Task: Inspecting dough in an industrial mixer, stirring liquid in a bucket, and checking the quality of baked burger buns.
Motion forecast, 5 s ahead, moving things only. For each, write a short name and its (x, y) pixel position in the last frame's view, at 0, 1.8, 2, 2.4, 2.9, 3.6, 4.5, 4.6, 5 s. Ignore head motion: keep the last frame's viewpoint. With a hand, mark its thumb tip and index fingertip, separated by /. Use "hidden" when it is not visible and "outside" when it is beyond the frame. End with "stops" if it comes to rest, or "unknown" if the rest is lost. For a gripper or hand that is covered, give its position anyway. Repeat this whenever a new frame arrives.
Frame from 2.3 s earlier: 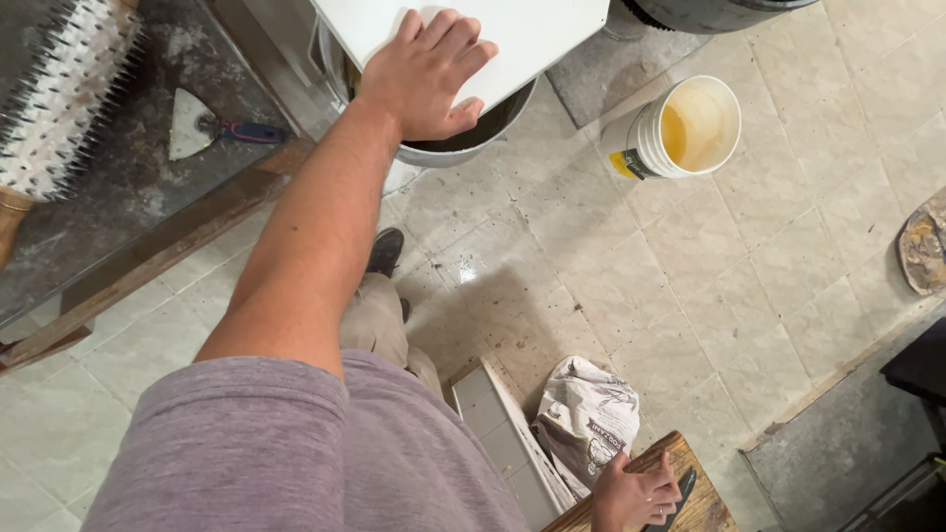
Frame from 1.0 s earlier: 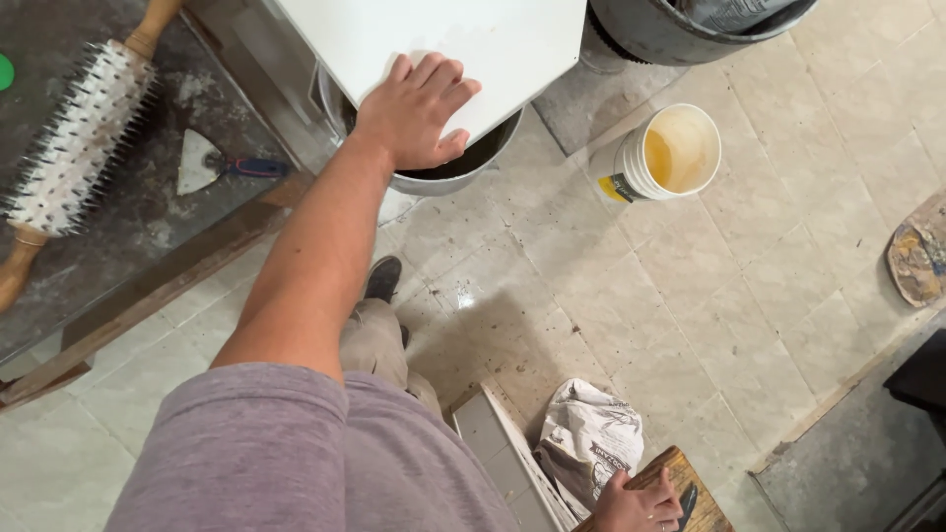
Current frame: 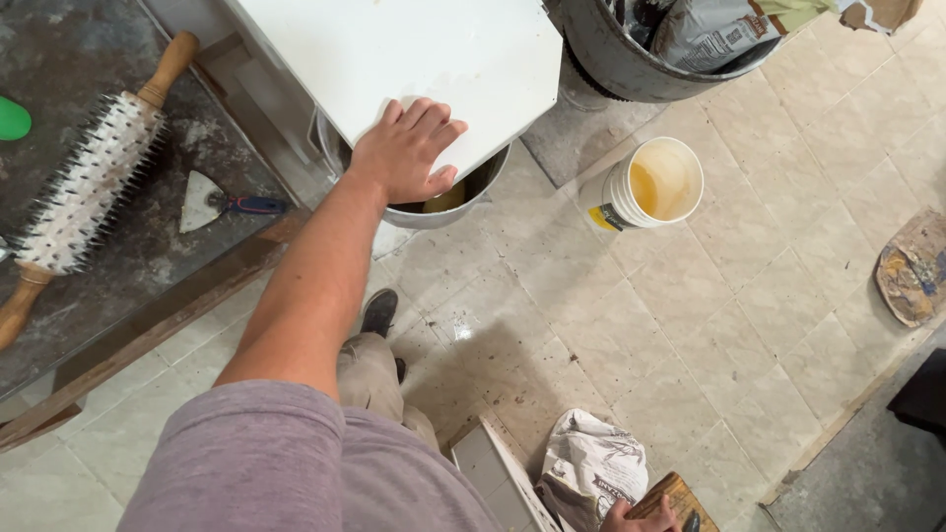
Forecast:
right hand: (630, 513)/(666, 502) (634, 493)/(674, 493) (632, 493)/(672, 492) (630, 512)/(669, 509) stops

